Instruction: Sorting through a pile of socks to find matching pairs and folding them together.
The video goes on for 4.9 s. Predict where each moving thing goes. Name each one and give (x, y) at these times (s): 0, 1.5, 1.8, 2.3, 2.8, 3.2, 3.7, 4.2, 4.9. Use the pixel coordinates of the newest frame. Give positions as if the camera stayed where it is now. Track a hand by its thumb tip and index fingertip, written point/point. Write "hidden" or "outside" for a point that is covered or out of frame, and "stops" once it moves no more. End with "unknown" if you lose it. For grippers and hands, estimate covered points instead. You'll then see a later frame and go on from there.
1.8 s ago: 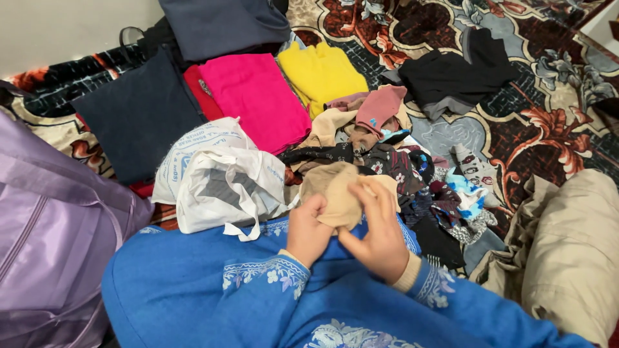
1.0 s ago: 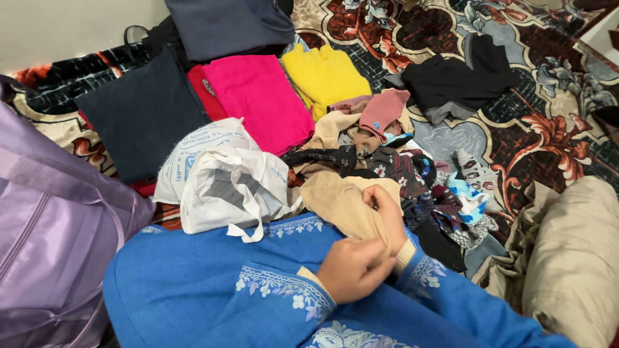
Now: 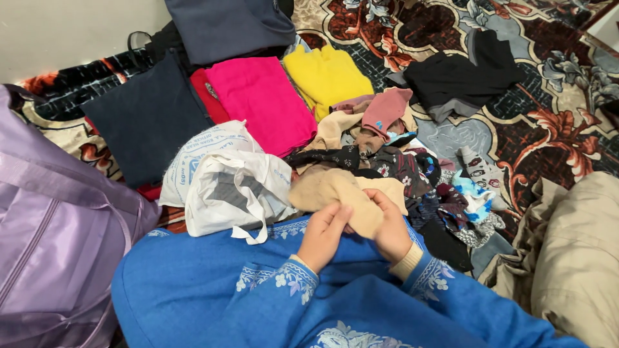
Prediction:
tan sock bundle: (339, 196) (359, 202) (335, 166) (249, 176) (243, 171) (238, 178) stops
light beige sock: (409, 119) (409, 119) (409, 119) (409, 119) (409, 119) (407, 118) (416, 119) (341, 182) (357, 187)
left hand: (348, 207)/(351, 226) (366, 222)/(360, 235) (321, 203)/(306, 174) (249, 209)/(246, 190) (255, 179)/(253, 178) (263, 181)/(267, 178) (267, 182)/(271, 178) (289, 172)/(292, 168) (292, 201)/(299, 197)
right hand: (357, 214)/(361, 195) (375, 210)/(379, 217) (333, 227)/(327, 220) (343, 215)/(338, 206) (408, 131)/(408, 126) (393, 134)/(396, 131) (420, 117)/(429, 101) (393, 157)/(386, 149) (432, 185)/(425, 187)

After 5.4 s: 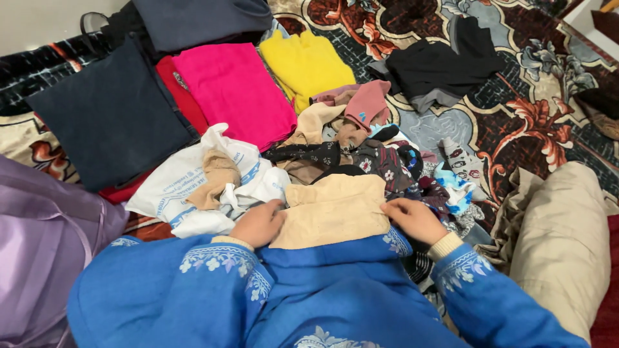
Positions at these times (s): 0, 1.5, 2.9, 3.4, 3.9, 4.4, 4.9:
light beige sock: (336, 189) (336, 189) (336, 189) (336, 189) (320, 197) (338, 192) (284, 219)
light beige sock: (329, 221) (321, 232) (304, 202) (333, 217) (333, 238) stops
left hand: (284, 214)/(283, 204) (328, 212)/(329, 195) (285, 176)/(296, 169) (279, 191)/(275, 197) (276, 208)/(272, 193) (309, 213)/(295, 170) (283, 177)/(288, 169)
right hand: (384, 207)/(383, 208) (350, 206)/(340, 198) (302, 241)/(296, 230) (357, 217)/(354, 207) (364, 185)/(360, 181) (373, 171)/(362, 166) (337, 203)/(327, 211)

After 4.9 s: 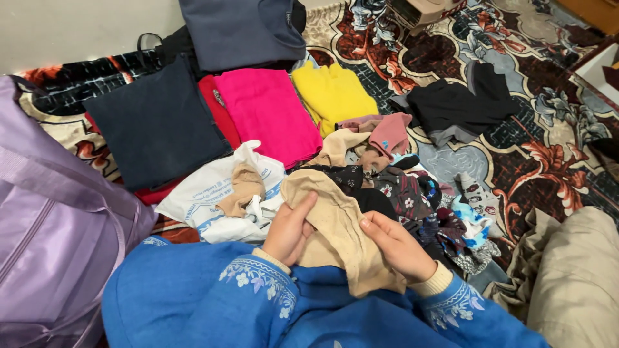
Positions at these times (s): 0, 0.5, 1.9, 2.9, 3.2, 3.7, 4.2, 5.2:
light beige sock: (339, 222) (343, 206) (440, 274) (392, 274) (382, 271) (386, 252) (386, 255) (355, 241)
light beige sock: (317, 251) (317, 251) (364, 257) (357, 229) (352, 229) (351, 217) (347, 214) (321, 212)
left hand: (316, 191)/(318, 184) (308, 187)/(306, 178) (356, 262)/(352, 256) (349, 220)/(348, 212) (349, 222)/(347, 221) (332, 217)/(335, 223) (347, 226)/(348, 204) (353, 245)/(356, 222)
right hand: (362, 221)/(352, 228) (357, 231)/(349, 233) (399, 257)/(408, 269) (354, 232)/(355, 236) (358, 242)/(360, 241) (372, 229)/(373, 212) (396, 242)/(390, 209) (354, 222)/(365, 201)

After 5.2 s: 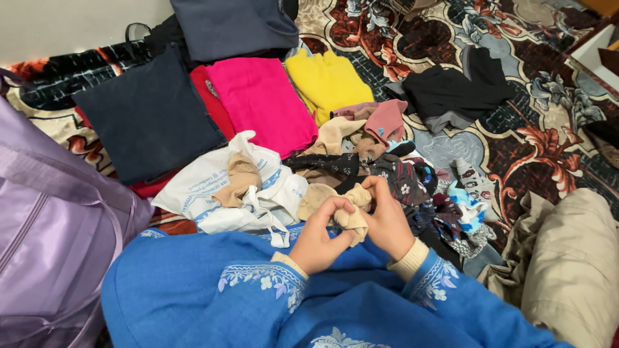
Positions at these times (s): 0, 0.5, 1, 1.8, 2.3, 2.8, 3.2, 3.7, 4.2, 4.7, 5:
light beige sock: (353, 220) (354, 197) (327, 223) hidden hidden hidden hidden hidden hidden hidden hidden
light beige sock: (319, 199) (335, 205) (331, 194) (325, 192) (325, 190) (348, 194) (344, 197) (352, 184) (344, 198) (346, 208) (349, 212)
left hand: (352, 231)/(354, 208) (333, 218)/(327, 193) (325, 205)/(320, 206) (324, 206)/(322, 198) (342, 218)/(342, 207) (373, 242)/(366, 231) (343, 211)/(338, 213) (373, 251)/(362, 259) (341, 212)/(338, 215) (334, 215)/(331, 226) (338, 225)/(328, 233)
right hand: (352, 208)/(363, 187) (355, 204)/(362, 197) (332, 231)/(338, 217) (336, 224)/(339, 214) (351, 217)/(345, 186) (348, 208)/(353, 200) (347, 213)/(361, 214) (360, 201)/(371, 193) (344, 212)/(363, 202) (357, 212)/(351, 180) (358, 209)/(361, 180)

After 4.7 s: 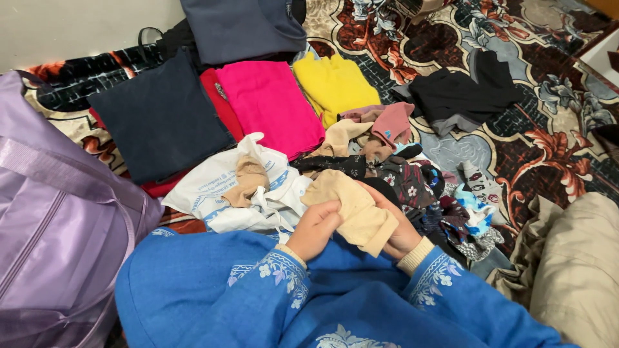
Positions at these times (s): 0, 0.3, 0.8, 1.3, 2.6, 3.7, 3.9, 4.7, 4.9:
light beige sock: (353, 209) (355, 213) (363, 197) (366, 211) (239, 163) (236, 181) stops
beige sock with dark marks: (327, 151) (327, 151) (327, 151) (327, 151) (327, 151) (327, 151) (324, 149) (340, 167) (337, 189)
left hand: (341, 216)/(338, 226) (345, 226)/(335, 234) (363, 228)/(356, 236) (372, 232)/(349, 242) (226, 161)/(238, 158) (240, 170)/(250, 167) (245, 168)/(257, 167) (330, 194)/(329, 177) (335, 205)/(332, 198)
right hand: (363, 213)/(357, 181) (365, 211)/(368, 182) (370, 203)/(384, 184) (366, 211)/(380, 208) (362, 204)/(361, 201) (321, 149)/(326, 150) (320, 157)/(331, 146) (347, 175)/(353, 156) (353, 173)/(351, 164)

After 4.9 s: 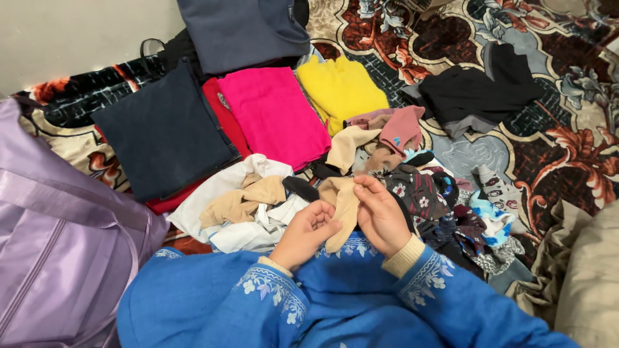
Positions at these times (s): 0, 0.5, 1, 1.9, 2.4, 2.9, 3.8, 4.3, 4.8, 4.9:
beige sock with dark marks: (342, 207) (343, 223) (360, 224) (364, 219) (365, 225) (359, 222) (376, 219) stops
left hand: (340, 225)/(337, 216) (340, 235)/(351, 221) (338, 235)/(352, 226) (321, 210)/(316, 220) (318, 211)/(321, 215) (314, 209)/(313, 209) (338, 216)/(327, 195) (337, 226)/(327, 204) stops
right hand: (359, 189)/(357, 180) (396, 203)/(390, 193) (399, 207)/(386, 202) (408, 202)/(412, 207) (414, 211)/(419, 207) (375, 229)/(369, 221) (342, 228)/(341, 227) (350, 222)/(347, 219) (345, 229)/(342, 222) (345, 229)/(343, 223)

